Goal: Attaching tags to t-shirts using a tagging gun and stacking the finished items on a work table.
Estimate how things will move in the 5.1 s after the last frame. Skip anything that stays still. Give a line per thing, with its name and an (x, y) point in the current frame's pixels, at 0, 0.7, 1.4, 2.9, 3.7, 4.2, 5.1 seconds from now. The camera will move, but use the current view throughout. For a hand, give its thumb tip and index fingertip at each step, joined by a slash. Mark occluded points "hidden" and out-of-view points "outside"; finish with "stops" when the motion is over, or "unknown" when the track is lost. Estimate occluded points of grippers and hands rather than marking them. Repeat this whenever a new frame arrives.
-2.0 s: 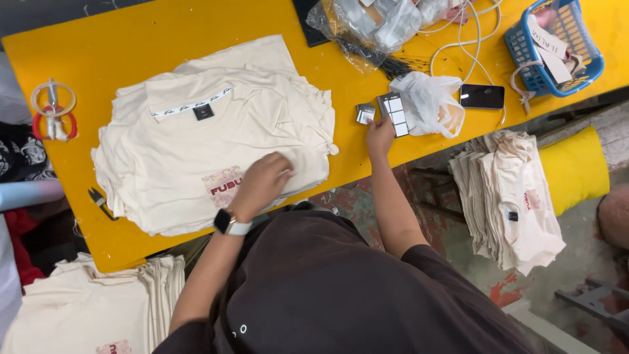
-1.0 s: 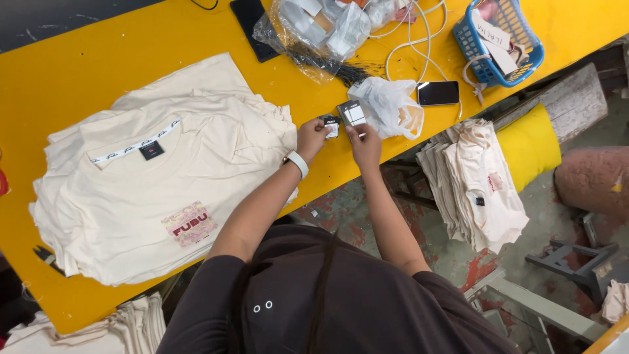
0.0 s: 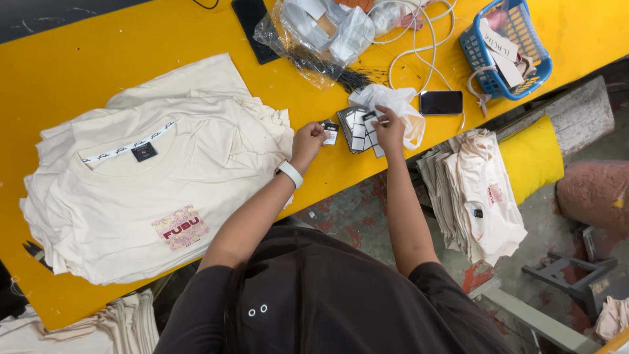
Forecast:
black and white hang tags: (374, 133) (284, 150) hidden (97, 211) (121, 228) (164, 202) (164, 202)
left hand: (330, 133)/(326, 133) (283, 140)/(277, 132) (257, 160)/(267, 163) (75, 211)/(74, 212) (145, 230)/(147, 236) (138, 170)/(136, 159) (143, 154)/(144, 155)
right hand: (373, 123)/(376, 106) (387, 49)/(391, 39) (272, 154)/(270, 156) (86, 204)/(98, 196) (161, 206)/(160, 204) (170, 136)/(164, 131) (166, 142)/(162, 134)

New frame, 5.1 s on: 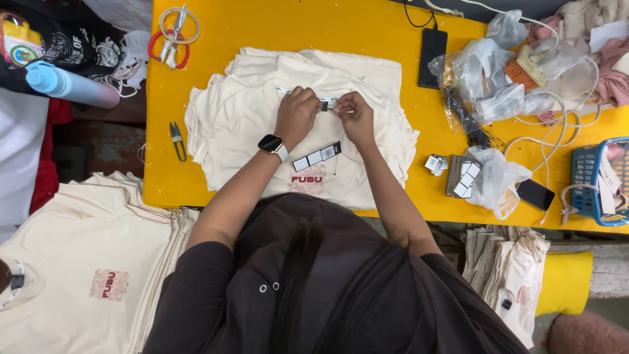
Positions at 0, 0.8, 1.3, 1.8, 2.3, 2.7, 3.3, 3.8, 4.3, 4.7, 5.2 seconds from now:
black and white hang tags: (317, 156) (317, 156) (317, 156) (317, 156) (329, 140) (335, 130) (313, 137) (310, 139) (310, 142) (320, 140) (320, 140)
left hand: (317, 108)/(318, 109) (318, 107)/(319, 108) (319, 107)/(321, 107) (319, 106)/(321, 106) (351, 158)/(351, 161) (346, 146)/(355, 149) (299, 108)/(299, 102) (297, 109)/(298, 103) (301, 110)/(300, 107) (272, 117)/(267, 110) (227, 176)/(220, 175)
right hand: (335, 108)/(339, 101) (336, 105)/(341, 97) (330, 114)/(330, 93) (330, 113)/(336, 101) (340, 111)/(334, 94) (330, 109)/(325, 90) (306, 97)/(307, 93) (305, 104)/(301, 103) (303, 104)/(302, 107) (383, 129)/(381, 105) (387, 195)/(392, 195)

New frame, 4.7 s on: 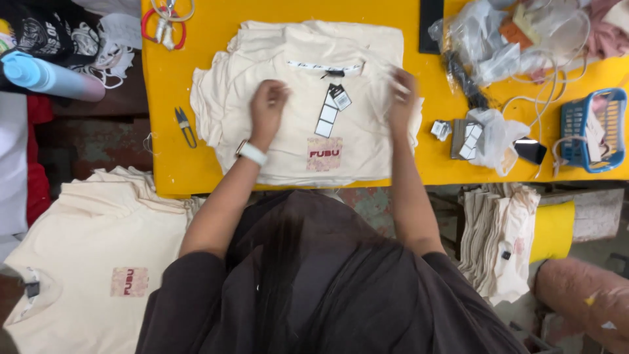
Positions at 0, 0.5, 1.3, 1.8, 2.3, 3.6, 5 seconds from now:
cream FUBU t-shirt: (319, 120) (329, 116) (316, 193) (223, 294) (26, 298) (105, 242) (105, 242)
black and white hang tags: hidden hidden hidden hidden hidden (484, 144) (412, 137)
left hand: (287, 90)/(282, 83) (242, 157)/(235, 157) (217, 323)/(188, 328) outside outside (401, 176)/(401, 173) (427, 120)/(423, 111)
right hand: (398, 94)/(395, 69) (400, 162)/(404, 162) (459, 140)/(455, 126) (195, 205)/(189, 202) (115, 194)/(100, 200) (448, 130)/(449, 130) (493, 99)/(495, 90)

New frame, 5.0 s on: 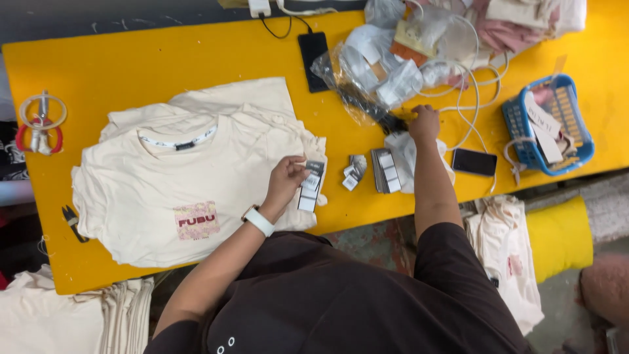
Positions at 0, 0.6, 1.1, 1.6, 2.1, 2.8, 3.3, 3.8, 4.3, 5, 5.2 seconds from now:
black and white hang tags: (311, 186) (357, 179) (289, 188) (218, 200) (235, 211) (217, 207) (254, 227) (214, 209) (186, 191) (194, 197) (195, 198)
left hand: (309, 171)/(305, 161) (357, 159)/(358, 154) (282, 172)/(282, 169) (205, 186)/(206, 185) (228, 194)/(227, 191) (209, 190)/(209, 187) (252, 217)/(256, 213) (206, 194)/(205, 190) (173, 196)/(179, 192) (190, 211)/(193, 212) (187, 197)/(194, 196)
right hand: (414, 120)/(414, 110) (385, 167)/(382, 159) (299, 159)/(294, 150) (374, 195)/(379, 203) (373, 197)/(376, 202) (365, 194)/(366, 194) (260, 195)/(254, 180) (229, 174)/(233, 166) (197, 195)/(191, 194) (207, 199)/(201, 197) (213, 157)/(210, 157)

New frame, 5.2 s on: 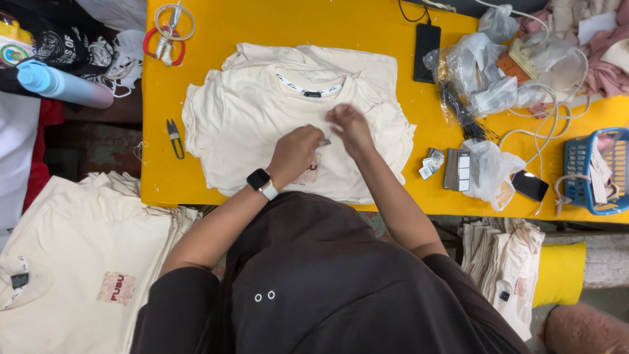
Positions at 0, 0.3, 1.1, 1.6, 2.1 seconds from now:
black and white hang tags: (322, 143) (308, 136) (308, 136) (308, 136) (317, 125)
left hand: (317, 139)/(322, 140) (306, 112)/(305, 104) (312, 96)/(312, 97) (312, 96)/(312, 97) (311, 138)/(317, 136)
right hand: (336, 110)/(334, 109) (331, 92)/(328, 87) (320, 99)/(316, 87) (321, 100)/(324, 82) (301, 93)/(303, 91)

